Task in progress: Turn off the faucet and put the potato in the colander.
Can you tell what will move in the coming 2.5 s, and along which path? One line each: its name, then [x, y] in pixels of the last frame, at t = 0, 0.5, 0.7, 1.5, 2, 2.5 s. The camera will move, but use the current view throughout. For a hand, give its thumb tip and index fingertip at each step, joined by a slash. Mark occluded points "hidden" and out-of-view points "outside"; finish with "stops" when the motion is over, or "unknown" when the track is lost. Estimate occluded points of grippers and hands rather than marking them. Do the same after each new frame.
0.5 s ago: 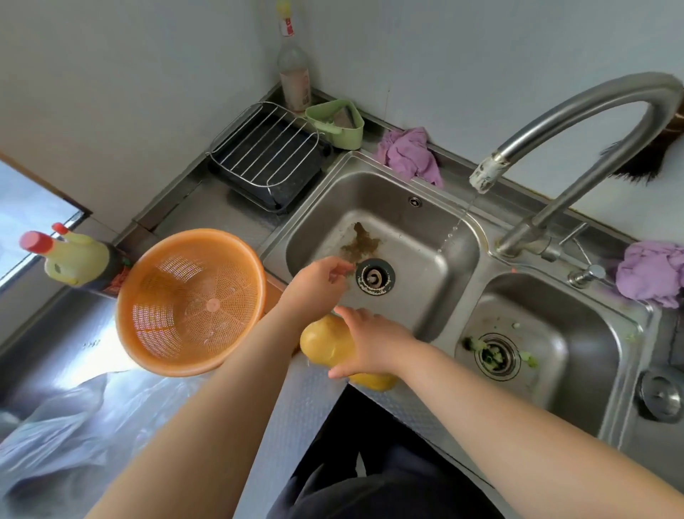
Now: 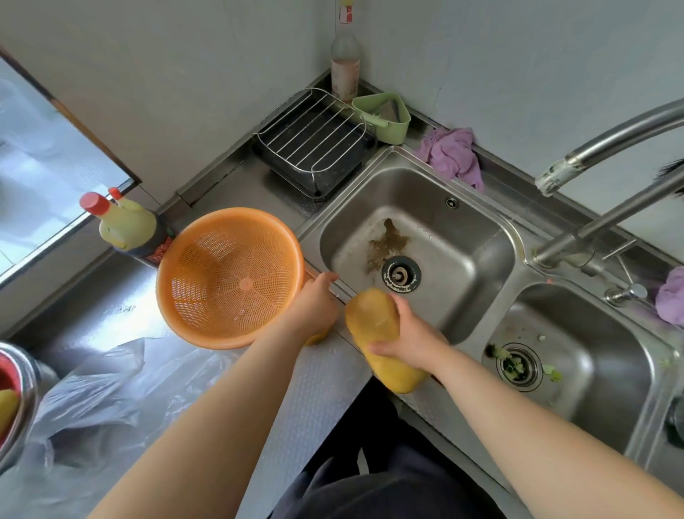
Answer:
large peeled potato: [385, 340] [408, 316] [402, 300] [293, 254] [255, 272] [255, 271]
small peeled potato: [316, 333] [287, 318] [276, 312] [233, 290] [220, 288] hidden
left hand: [324, 299]/[332, 274] [323, 335]/[342, 293] [348, 338]/[354, 296] [251, 293]/[232, 269] [235, 293]/[224, 279] [247, 268]/[234, 255]
right hand: [364, 347]/[389, 292] [391, 305]/[428, 277] [392, 287]/[425, 269] [272, 247]/[309, 218] [228, 270]/[266, 228] [338, 197]/[316, 188]

